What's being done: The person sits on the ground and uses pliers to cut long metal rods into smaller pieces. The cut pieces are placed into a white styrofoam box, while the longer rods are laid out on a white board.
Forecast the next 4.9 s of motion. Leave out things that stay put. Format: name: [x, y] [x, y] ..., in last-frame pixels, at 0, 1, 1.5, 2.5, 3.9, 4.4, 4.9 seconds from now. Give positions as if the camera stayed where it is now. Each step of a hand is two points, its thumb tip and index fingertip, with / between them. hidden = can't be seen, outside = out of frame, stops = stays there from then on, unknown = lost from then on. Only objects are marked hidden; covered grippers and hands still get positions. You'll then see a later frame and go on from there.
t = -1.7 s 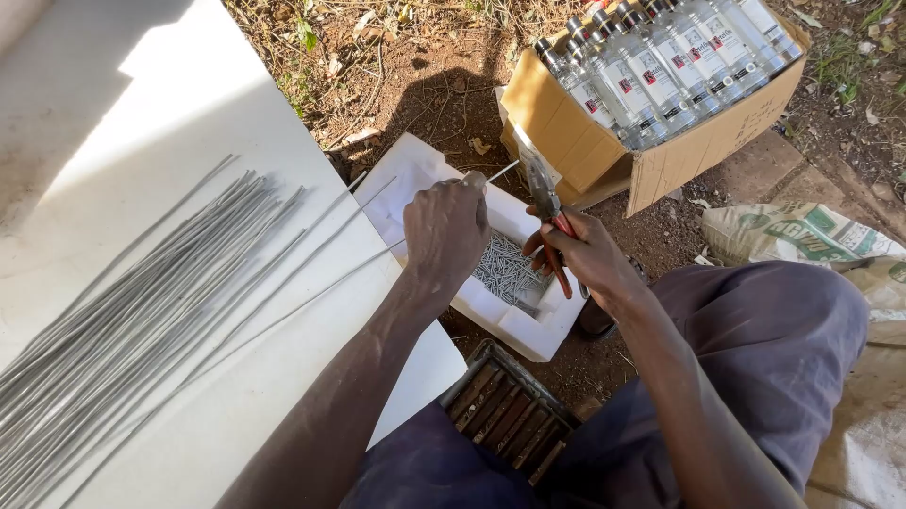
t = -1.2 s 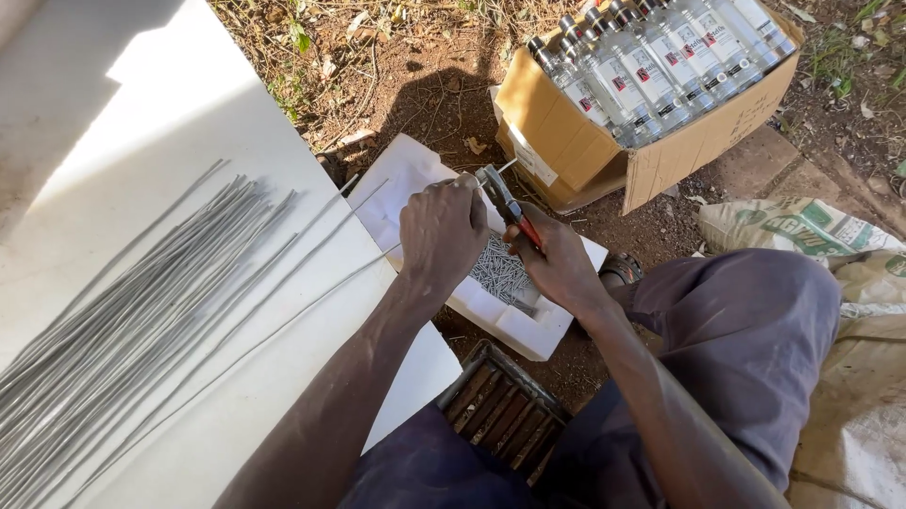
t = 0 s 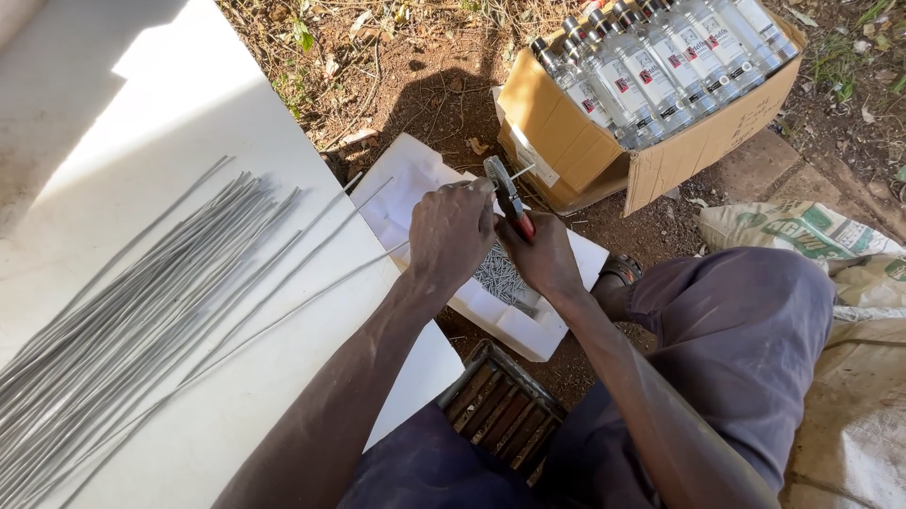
red-handled pliers: [515, 208] [502, 234] [532, 221] [511, 214] [530, 202] [553, 209] [530, 224]
thin metal rod: [294, 312] [278, 321] [284, 335] [296, 327] [303, 315] [330, 292] [322, 299]
left hand: [487, 203]/[484, 209] [474, 188]/[474, 198] [466, 201]/[465, 209] [471, 206]/[472, 211] [477, 198]/[466, 214] [476, 189]/[470, 208] [478, 189]/[477, 205]
right hand: [501, 222]/[506, 245] [503, 220]/[490, 260] [516, 223]/[514, 255] [504, 226]/[504, 242] [516, 218]/[515, 229] [542, 217]/[533, 232] [536, 215]/[514, 242]

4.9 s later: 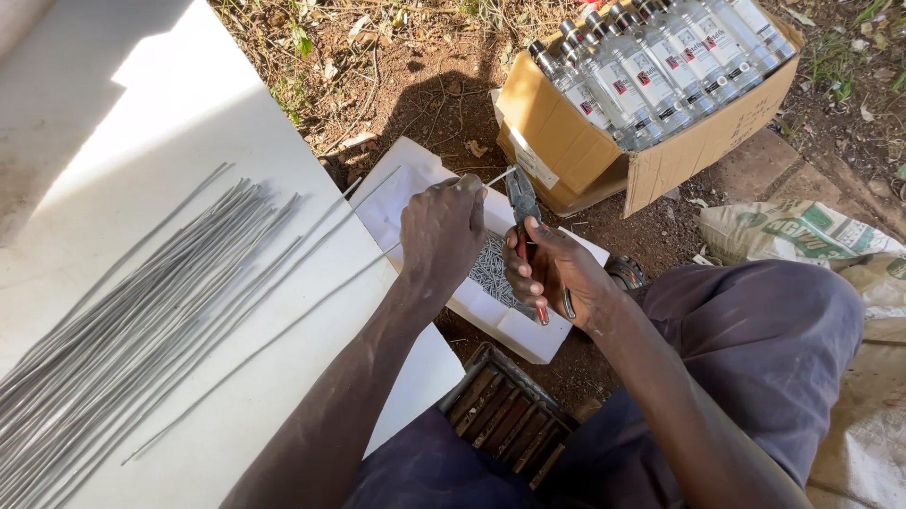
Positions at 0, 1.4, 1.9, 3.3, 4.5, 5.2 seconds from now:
red-handled pliers: [527, 226] [542, 219] [513, 209] [525, 220] [535, 215] [529, 235]
thin metal rod: [320, 303] [331, 294] [339, 289] [332, 294] [339, 285] [336, 293]
left hand: [475, 191]/[474, 207] [464, 200]/[465, 217] [471, 199]/[474, 210] [470, 192]/[471, 203] [465, 201]/[470, 210] [462, 204]/[466, 208]
right hand: [532, 216]/[511, 243] [530, 224]/[532, 250] [504, 221]/[505, 245] [516, 219]/[511, 259] [538, 232]/[547, 226] [523, 235]/[510, 247]

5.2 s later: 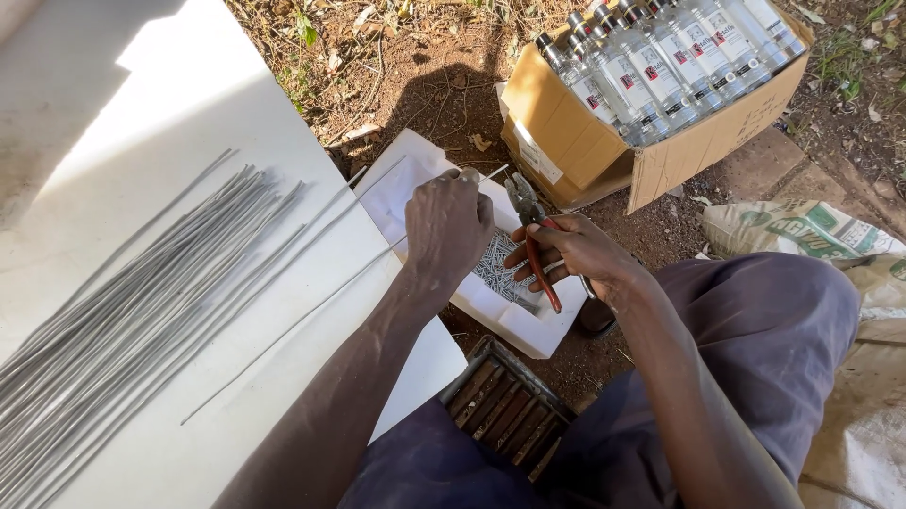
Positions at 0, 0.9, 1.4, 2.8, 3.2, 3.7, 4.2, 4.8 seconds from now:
red-handled pliers: [535, 230] [554, 206] [530, 197] [527, 217] [543, 200] [536, 208] [518, 228] [517, 210]
thin metal rod: [341, 286] [367, 263] [374, 257] [364, 261] [382, 251] [357, 265] [369, 261] [383, 251]
left hand: [469, 198]/[473, 202] [467, 193]/[474, 200] [476, 193]/[478, 202] [476, 182]/[483, 191] [472, 181]/[482, 185] [466, 185]/[472, 189] [464, 189]/[474, 172] [472, 192]/[472, 198]
right hand: [530, 230]/[516, 242] [547, 223]/[550, 244] [522, 210]/[516, 225] [548, 198]/[552, 249] [536, 206]/[551, 221] [526, 223]/[547, 239] [513, 231]/[505, 263] [511, 223]/[505, 245]

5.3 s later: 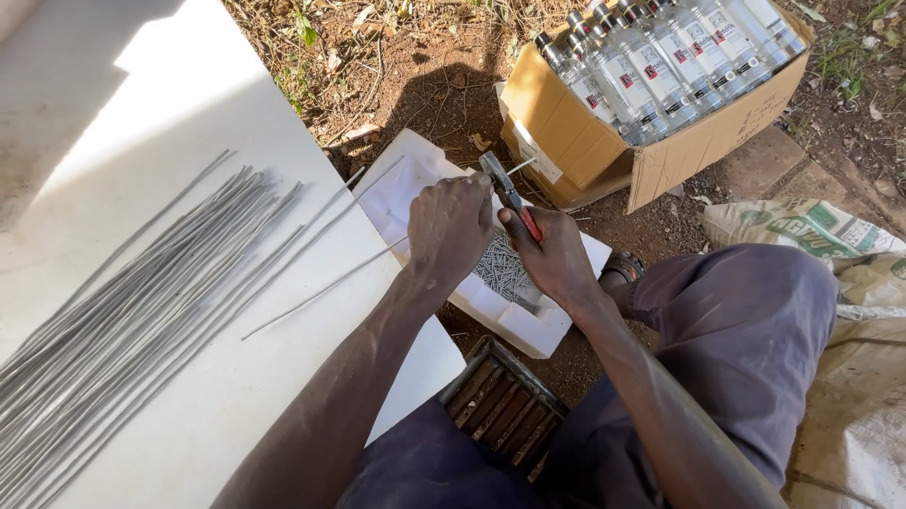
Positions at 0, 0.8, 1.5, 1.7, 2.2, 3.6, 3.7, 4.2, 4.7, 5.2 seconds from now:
red-handled pliers: [517, 205] [532, 209] [512, 231] [526, 204] [516, 227] [513, 205] [513, 205] [512, 202] [532, 208] [525, 209]
thin metal rod: [388, 249] [382, 250] [374, 256] [386, 246] [372, 253] [405, 233] [406, 231] [409, 226] [408, 227] [402, 228]
right hand: [509, 213]/[516, 248] [530, 223]/[533, 231] [519, 222]/[501, 257] [526, 228]/[541, 213] [520, 223]/[492, 249] [507, 220]/[502, 234] [508, 220]/[502, 232] [503, 212]/[502, 235] [524, 219]/[524, 230] [522, 220]/[525, 235]

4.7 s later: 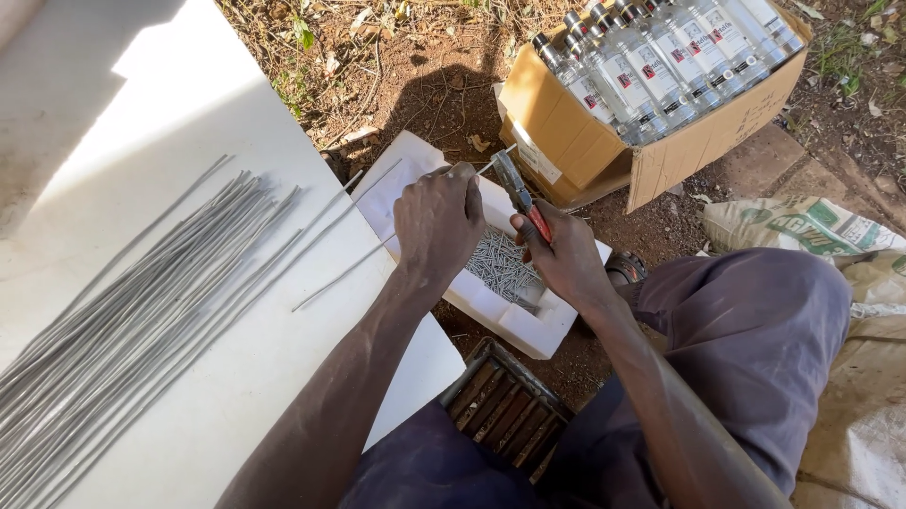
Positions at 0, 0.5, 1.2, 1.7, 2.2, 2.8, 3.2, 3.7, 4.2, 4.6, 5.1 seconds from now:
red-handled pliers: [527, 206] [519, 208] [513, 227] [531, 208] [509, 207] [510, 200] [520, 208] [510, 226] [507, 238] [515, 216] [506, 211]
thin metal rod: [403, 228] [397, 228] [400, 225] [416, 215] [429, 220] [429, 217] [425, 215] [416, 220] [420, 212] [430, 204] [446, 209]
left hand: [466, 184]/[468, 200] [469, 179]/[471, 197] [461, 189]/[470, 189] [459, 188]/[467, 184] [472, 193]/[473, 209] [477, 189]/[474, 207] [472, 184]/[472, 199] [475, 183]/[473, 196] [458, 191]/[471, 178] [457, 190]/[462, 196] [472, 193]/[470, 203]
right hand: [518, 218]/[519, 229] [517, 218]/[520, 233] [512, 227]/[491, 239] [521, 223]/[518, 232] [504, 221]/[499, 230] [502, 208]/[508, 237] [509, 221]/[518, 243] [510, 217]/[499, 260] [509, 233]/[495, 258] [508, 230]/[504, 245] [500, 225]/[500, 236]

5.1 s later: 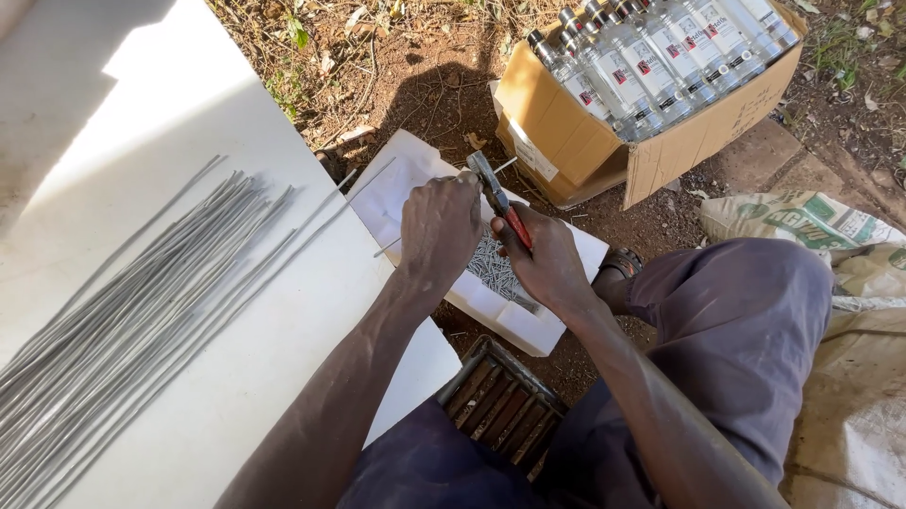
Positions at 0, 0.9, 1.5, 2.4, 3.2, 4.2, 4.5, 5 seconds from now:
red-handled pliers: [504, 208] [499, 203] [502, 229] [518, 224] [513, 204] [553, 189] [559, 190] [561, 191]
thin metal rod: [444, 206] [441, 204] [428, 209] [446, 182] [470, 192] [509, 162] [503, 156] [507, 154]
left hand: [470, 190]/[468, 200] [465, 193]/[461, 202] [468, 176]/[467, 186] [455, 183]/[465, 197] [478, 193]/[476, 217] [484, 183]/[493, 194] stops
right hand: [499, 222]/[499, 233] [492, 216]/[482, 224] [513, 211]/[492, 249] [520, 220]/[497, 238] [501, 215]/[512, 230] [538, 193]/[529, 192] [547, 194]/[537, 212] [547, 197]/[544, 216]

